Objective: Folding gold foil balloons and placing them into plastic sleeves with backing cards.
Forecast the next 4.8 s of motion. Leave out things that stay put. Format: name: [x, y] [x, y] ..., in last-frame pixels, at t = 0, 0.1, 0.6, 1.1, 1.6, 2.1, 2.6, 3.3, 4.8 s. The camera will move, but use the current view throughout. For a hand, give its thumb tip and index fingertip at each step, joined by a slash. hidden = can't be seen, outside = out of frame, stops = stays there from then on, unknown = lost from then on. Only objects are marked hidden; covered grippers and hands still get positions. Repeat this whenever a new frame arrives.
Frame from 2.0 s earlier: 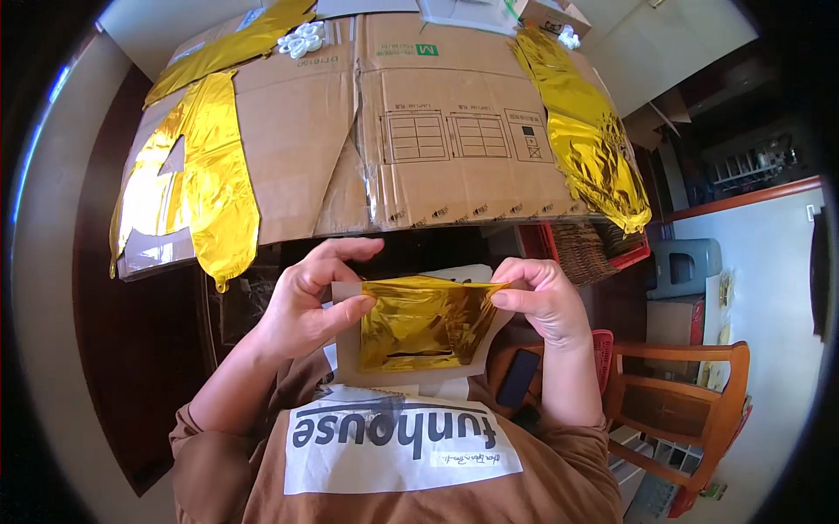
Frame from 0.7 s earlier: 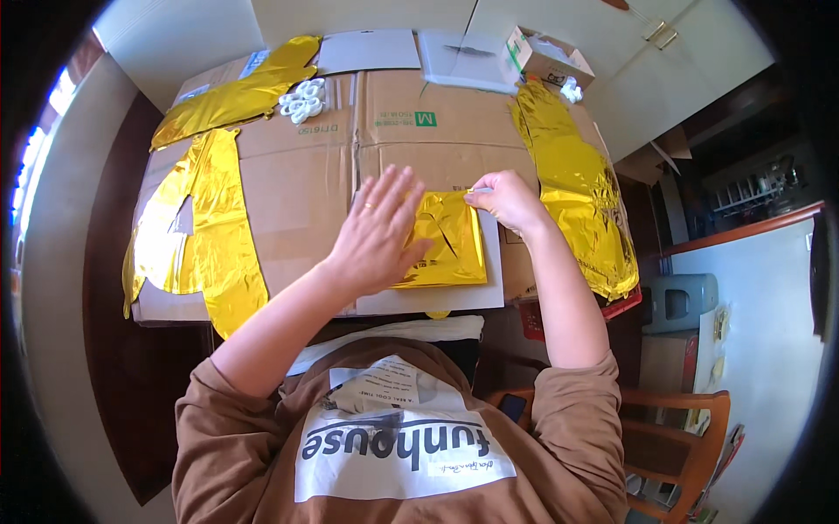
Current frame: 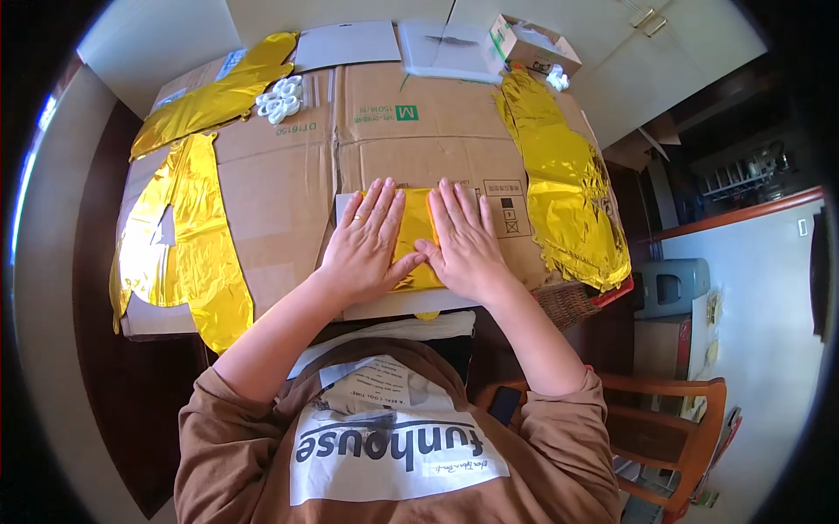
white backing card: [414, 300] [414, 300] [414, 300] [414, 300] [494, 265] [614, 161] [540, 88] [418, 178] [469, 261]
left hand: [420, 257]/[395, 192] [421, 259]/[397, 190] [425, 261]/[391, 175] [431, 273]/[402, 192] [429, 271]/[403, 190] [430, 271]/[406, 188] [431, 271]/[407, 188] [427, 267]/[407, 190] [409, 269]/[389, 197]
right hand: [416, 243]/[439, 189] [420, 246]/[445, 192] [444, 222]/[458, 179] [493, 288]/[509, 301] [541, 304]/[532, 306] [618, 230]/[614, 220] [560, 162]/[552, 166] [487, 240]/[491, 254] [493, 218]/[489, 203]

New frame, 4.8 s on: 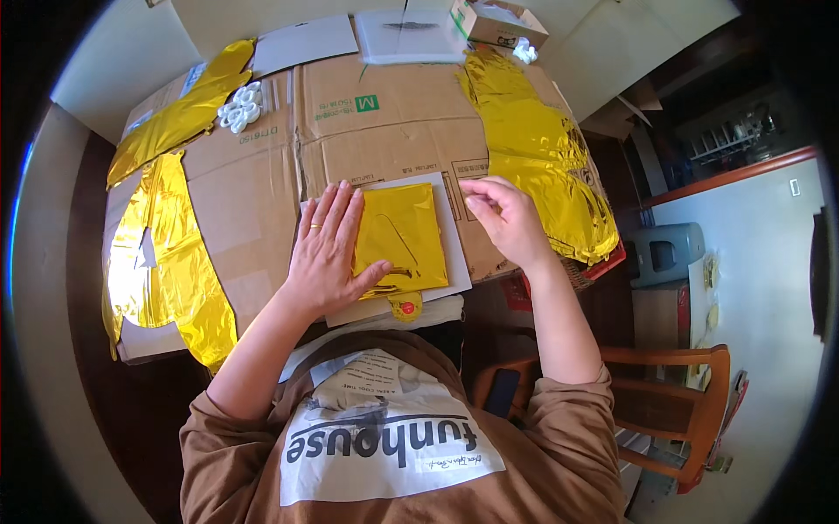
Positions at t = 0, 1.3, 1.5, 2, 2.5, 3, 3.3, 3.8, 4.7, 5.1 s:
left hand: [384, 262]/[357, 191] [361, 258]/[351, 185] [383, 312]/[372, 219] [406, 263]/[400, 195] [411, 281]/[391, 200] unknown
right hand: [465, 201]/[460, 185] [407, 201]/[415, 200] [408, 190]/[421, 190] [444, 315]/[454, 308] [444, 290]/[446, 277] [428, 208]/[429, 219] [427, 185]/[428, 179] [419, 197]/[417, 187] stops

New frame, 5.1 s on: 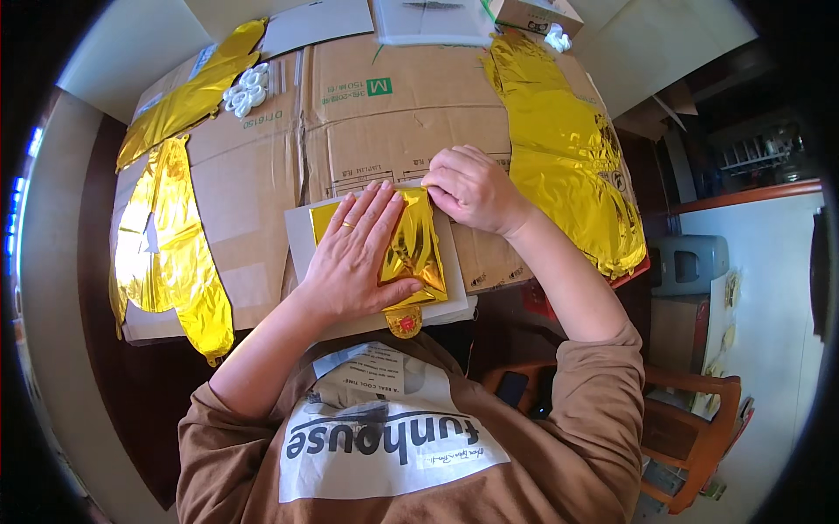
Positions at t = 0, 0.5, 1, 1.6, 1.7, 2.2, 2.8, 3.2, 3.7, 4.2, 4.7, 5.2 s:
folded gold foil balloon: [396, 249] [396, 249] [398, 250] [398, 252] [399, 252] [400, 252] [402, 253] [377, 258] [375, 259] [377, 258] [368, 257] [370, 256]
white backing card: [447, 249] [447, 249] [447, 249] [447, 249] [447, 249] [447, 249] [447, 249] [440, 256] [439, 259] [355, 329] stops
right hand: [432, 189]/[432, 183] [431, 190]/[431, 184] [440, 191]/[432, 175] [454, 204]/[449, 192] [436, 193]/[432, 184] [443, 200]/[427, 182] [437, 305]/[442, 268] [440, 322]/[450, 310] [424, 316]/[427, 319] [432, 299]/[431, 308] [431, 288]/[428, 295] [436, 288]/[434, 297]

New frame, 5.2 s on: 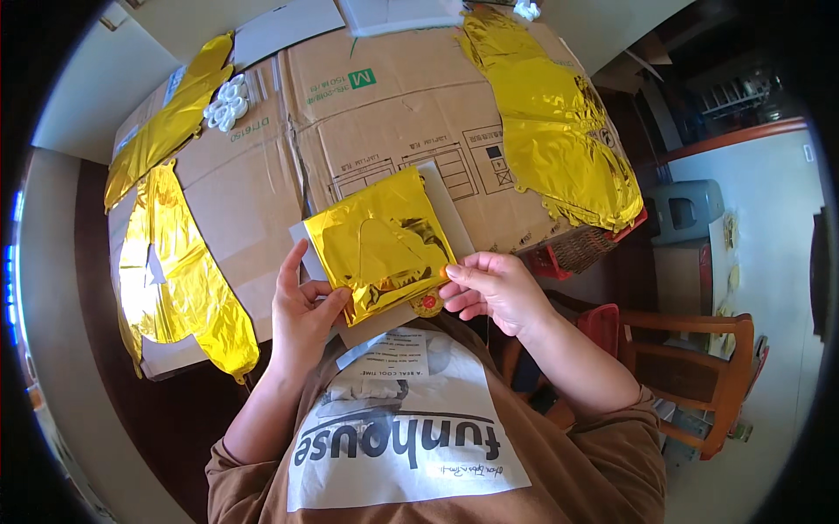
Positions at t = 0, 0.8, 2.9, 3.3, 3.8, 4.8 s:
white backing card: [381, 320] [385, 320] [449, 221] stops
left hand: [342, 292]/[305, 247] [358, 308]/[319, 254] [428, 262]/[440, 225] [425, 256]/[434, 220] [408, 220]/[417, 187] [374, 329]/[390, 307]
right hand: [450, 265]/[449, 275] [456, 262]/[454, 271] [466, 278]/[468, 259] [457, 305]/[452, 269] stops

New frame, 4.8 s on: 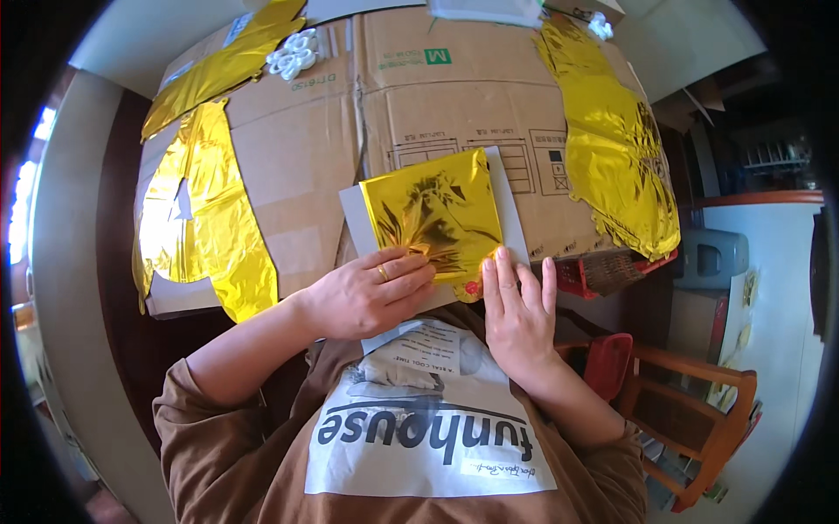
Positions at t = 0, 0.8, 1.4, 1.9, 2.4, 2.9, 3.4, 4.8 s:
folded gold foil balloon: [434, 217] [430, 215] [431, 218] [443, 220] [446, 224] [446, 223] [426, 233] [414, 252]
left hand: [404, 306]/[425, 287] [429, 315]/[458, 277] [475, 265]/[482, 201] [462, 244]/[445, 168] unknown
right hand: [493, 301]/[494, 261] [493, 300]/[495, 260] [493, 303]/[494, 261] [511, 285]/[514, 254] [494, 260]/[508, 271] [493, 234]/[492, 243] [468, 260]/[466, 271] [456, 276]/[459, 294]

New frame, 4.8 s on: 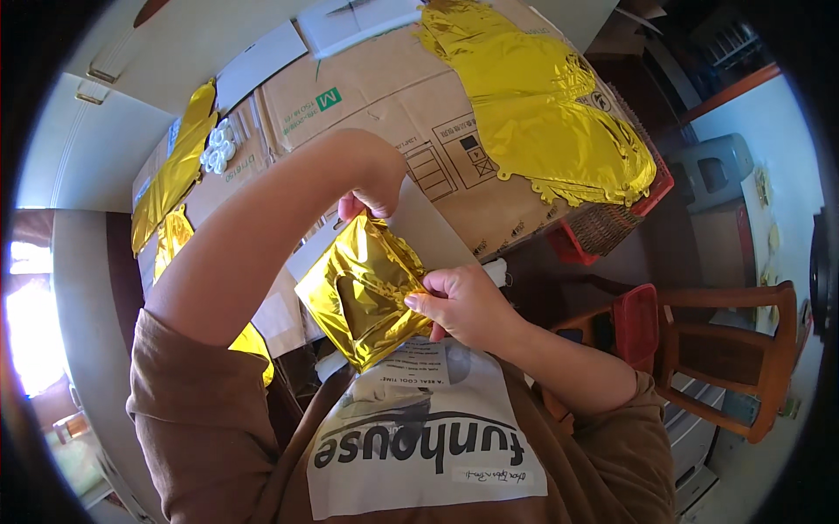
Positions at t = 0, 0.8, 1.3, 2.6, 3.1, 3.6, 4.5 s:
folded gold foil balloon: [364, 290] [360, 294] [367, 285] [377, 264] [388, 255] stops
white backing card: [426, 236] [424, 237] [434, 232] [439, 220] [436, 197] [430, 189] [432, 187]
left hand: [370, 215]/[365, 210] [367, 217]/[366, 207] [393, 213]/[381, 200] [393, 190]/[410, 172] [395, 221]/[391, 189] [412, 224]/[393, 175] [421, 234]/[394, 177]
right hand: [408, 299]/[422, 314] [401, 303]/[411, 316] [412, 290]/[417, 303] [428, 269]/[430, 282] [432, 246]/[437, 252] [430, 239]/[435, 245] [459, 255]/[448, 218]

